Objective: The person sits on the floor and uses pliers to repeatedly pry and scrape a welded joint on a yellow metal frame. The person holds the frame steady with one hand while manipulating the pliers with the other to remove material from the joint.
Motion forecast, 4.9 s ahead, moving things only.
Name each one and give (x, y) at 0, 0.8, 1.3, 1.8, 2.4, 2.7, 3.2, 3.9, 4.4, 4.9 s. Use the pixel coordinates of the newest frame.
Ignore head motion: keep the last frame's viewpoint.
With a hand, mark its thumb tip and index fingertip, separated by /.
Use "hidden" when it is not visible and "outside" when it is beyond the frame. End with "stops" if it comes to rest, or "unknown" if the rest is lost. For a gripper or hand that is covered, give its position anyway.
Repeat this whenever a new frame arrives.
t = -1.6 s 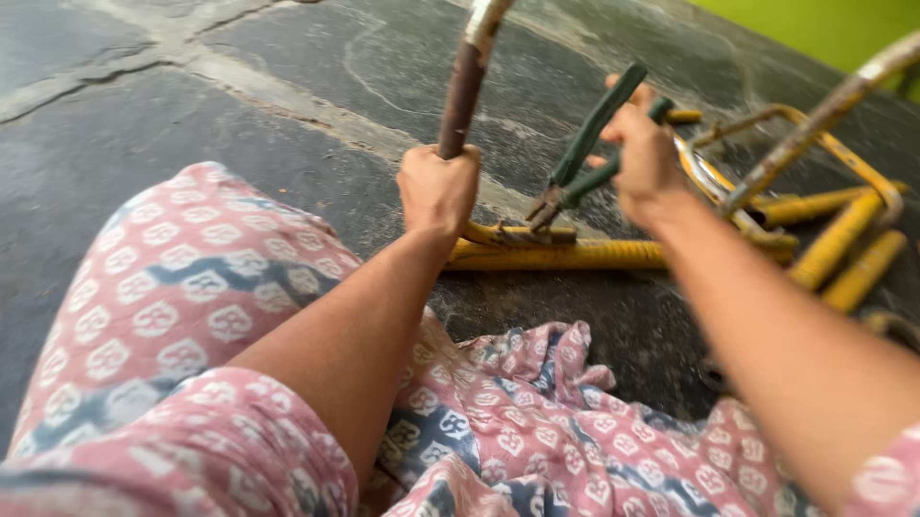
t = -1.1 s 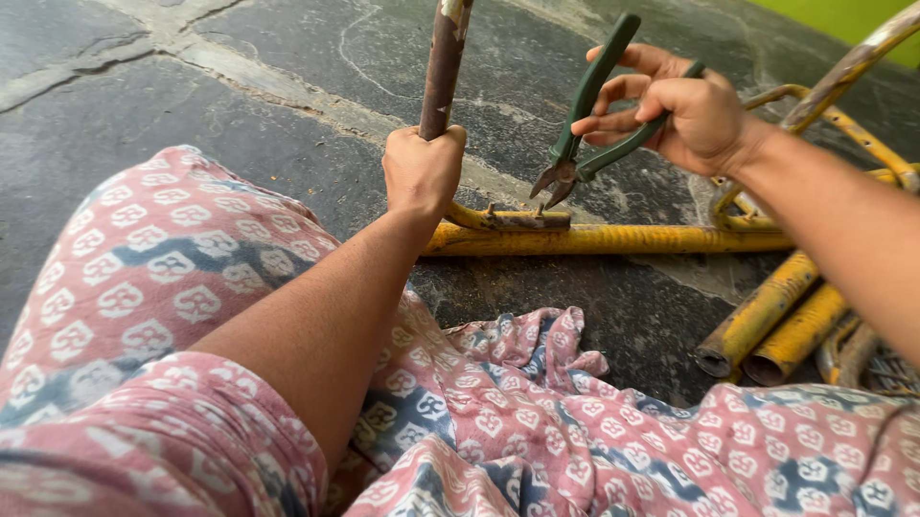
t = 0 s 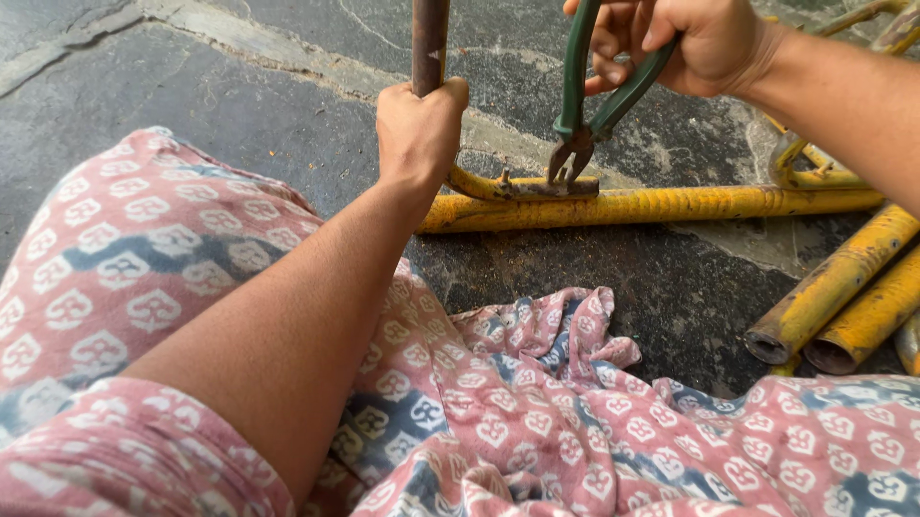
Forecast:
right hand: (650, 43)/(570, 26) (652, 41)/(589, 37) (648, 54)/(583, 40) (655, 55)/(586, 34) (649, 45)/(570, 16) (653, 39)/(581, 11) (641, 56)/(525, 26) (677, 59)/(590, 56) (634, 59)/(582, 59) (595, 42)/(541, 46)

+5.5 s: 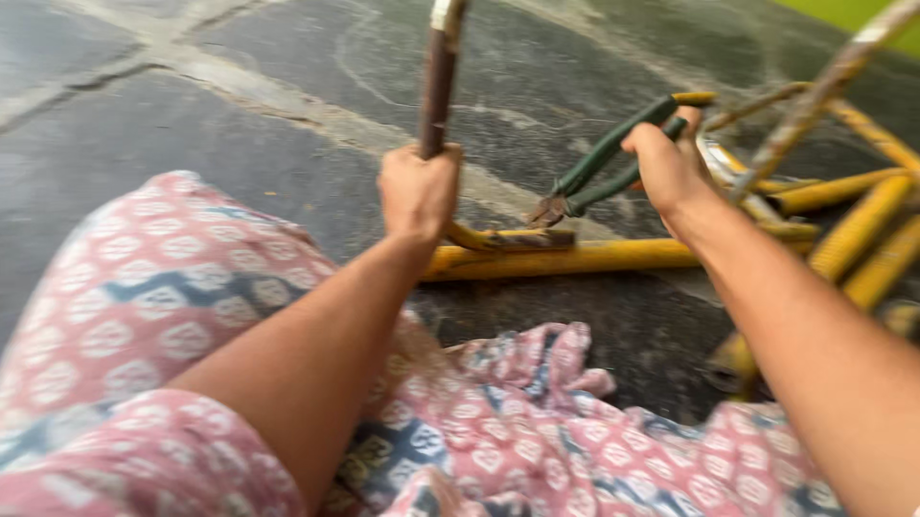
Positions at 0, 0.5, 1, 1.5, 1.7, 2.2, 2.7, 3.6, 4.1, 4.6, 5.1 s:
green-handled pliers: (572, 190) (596, 183) (570, 188) (556, 189) (561, 189) (562, 190) (563, 186) (555, 168) (587, 185) (580, 190) (566, 183)
right hand: (635, 141)/(637, 134) (674, 147)/(641, 111) (630, 135)/(585, 115) (600, 117)/(550, 109) (612, 117)/(560, 108) (608, 124)/(550, 108) (624, 126)/(562, 91) (610, 85)/(617, 97) (633, 115)/(636, 108) (645, 127)/(616, 112) (609, 117)/(556, 96)

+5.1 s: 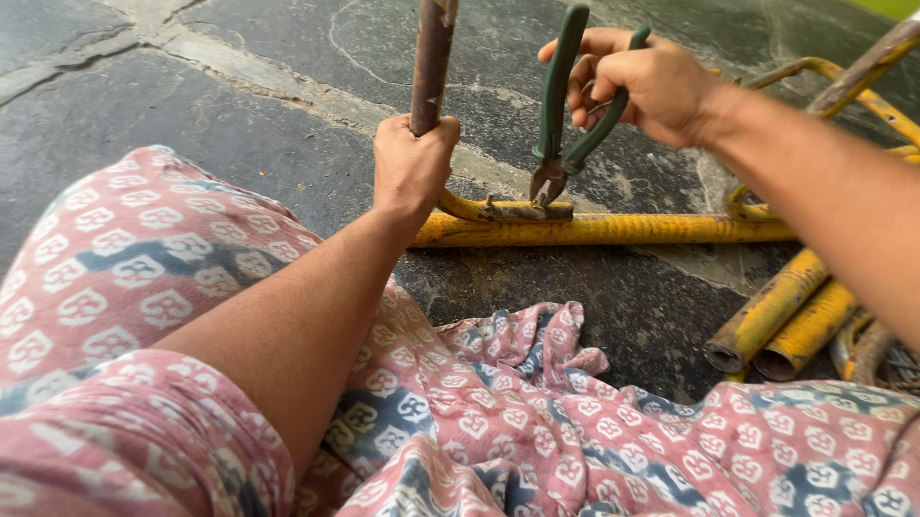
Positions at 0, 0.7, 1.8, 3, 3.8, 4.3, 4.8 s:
green-handled pliers: (553, 158) (557, 165) (555, 153) (560, 162) (552, 160) (544, 166) (619, 134)
yellow metal frame with two curved arms: (612, 228) (614, 226) (616, 215) (615, 222) (611, 219) (575, 229) (605, 236)
right hand: (599, 88)/(545, 66) (618, 110)/(548, 70) (591, 86)/(553, 80) (631, 110)/(569, 79) (574, 97)/(545, 69) (556, 78)/(549, 63) (682, 76)/(672, 94)

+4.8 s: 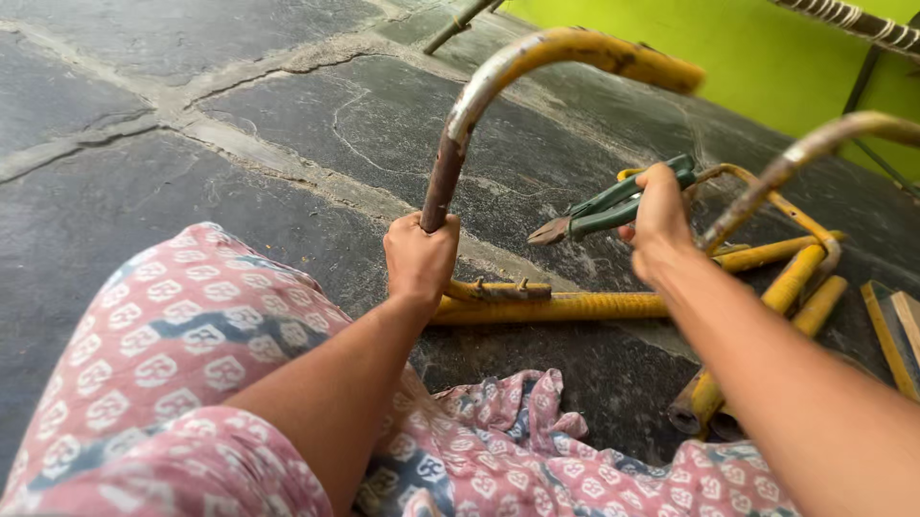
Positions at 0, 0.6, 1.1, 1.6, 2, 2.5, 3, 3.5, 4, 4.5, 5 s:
green-handled pliers: (592, 215) (598, 259) (552, 244) (540, 241) (545, 237) (546, 239) (609, 263) (600, 301) (577, 255) (556, 243) (556, 241)
yellow metal frame with two curved arms: (586, 306) (598, 298) (598, 302) (598, 296) (600, 291) (597, 289) (611, 296) (566, 302) (597, 300) stops
left hand: (446, 217)/(444, 240) (453, 217)/(444, 237) (448, 217)/(442, 232) (453, 209)/(450, 225) (451, 206)/(447, 222) (450, 209)/(445, 229) (462, 204)/(453, 221) (457, 218)/(449, 237) stops
right hand: (641, 173)/(634, 186) (653, 247)/(626, 212) (614, 204)/(555, 187) (586, 195)/(512, 168) (598, 189)/(549, 186) (582, 204)/(551, 195) (671, 259)/(652, 221) (639, 245)/(628, 239) (630, 230)/(615, 215) (585, 208)/(573, 186) (580, 188)/(570, 161)

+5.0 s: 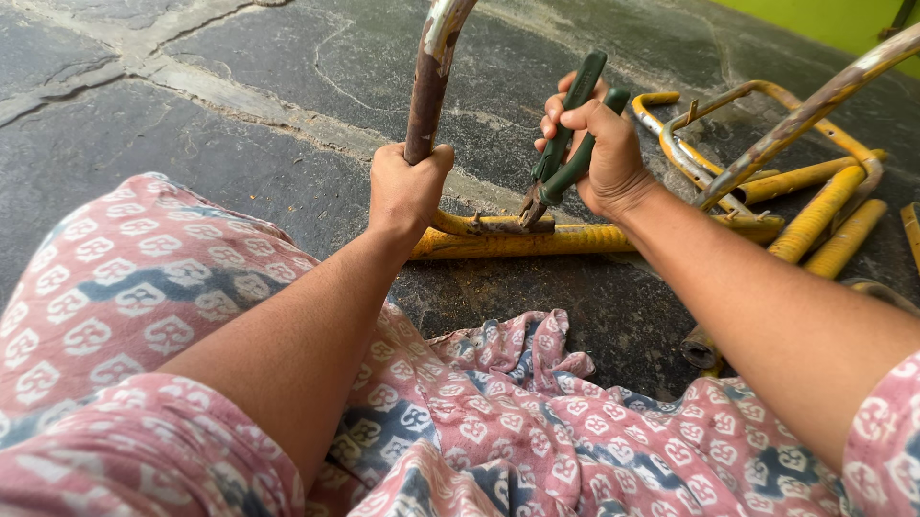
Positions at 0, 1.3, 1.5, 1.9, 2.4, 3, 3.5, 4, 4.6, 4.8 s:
green-handled pliers: (548, 180) (545, 167) (556, 195) (592, 176) (583, 187) (557, 181) (553, 181) (563, 180) (537, 183) (533, 185)
yellow metal frame with two curved arms: (592, 238) (566, 238) (558, 240) (597, 244) (598, 242) (590, 242) (594, 244) (599, 242) (571, 241) (563, 241)
right hand: (573, 115)/(563, 85) (554, 96)/(563, 86) (587, 85)/(592, 90) (633, 111)/(636, 84) (634, 135)/(628, 103) (589, 130)/(584, 131) (577, 127)/(563, 98) (585, 126)/(582, 82) (538, 102)/(540, 88) (538, 105)/(541, 94)

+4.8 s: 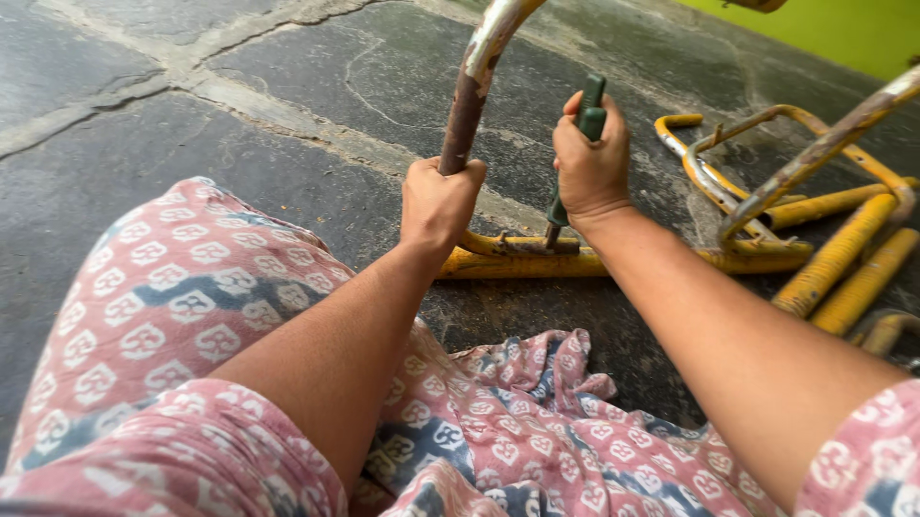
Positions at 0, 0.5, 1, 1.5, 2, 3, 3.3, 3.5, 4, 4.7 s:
green-handled pliers: (559, 205) (556, 213) (603, 205) (593, 202) (667, 234) (682, 336) (662, 334) (656, 334) (750, 342) (745, 294)
yellow metal frame with two curved arms: (589, 263) (572, 265) (622, 269) (625, 268) (634, 273) (603, 278) (626, 274) (611, 281) (596, 281) (573, 280)
left hand: (477, 172)/(471, 194) (472, 171)/(472, 194) (476, 174)/(465, 194) (476, 176)/(462, 195) (479, 189)/(470, 204) (425, 203)/(411, 213) (450, 185)/(433, 206) (441, 192)/(429, 205) (421, 184)/(414, 197) (409, 175)/(400, 184)
right hand: (568, 127)/(572, 116) (567, 124)/(576, 113) (640, 148)/(638, 108) (668, 167)/(615, 116) (746, 212)/(724, 163) (760, 326)/(747, 286) (755, 318)/(734, 281) (746, 320)/(723, 283) (793, 331)/(799, 321) (811, 299)/(830, 244)

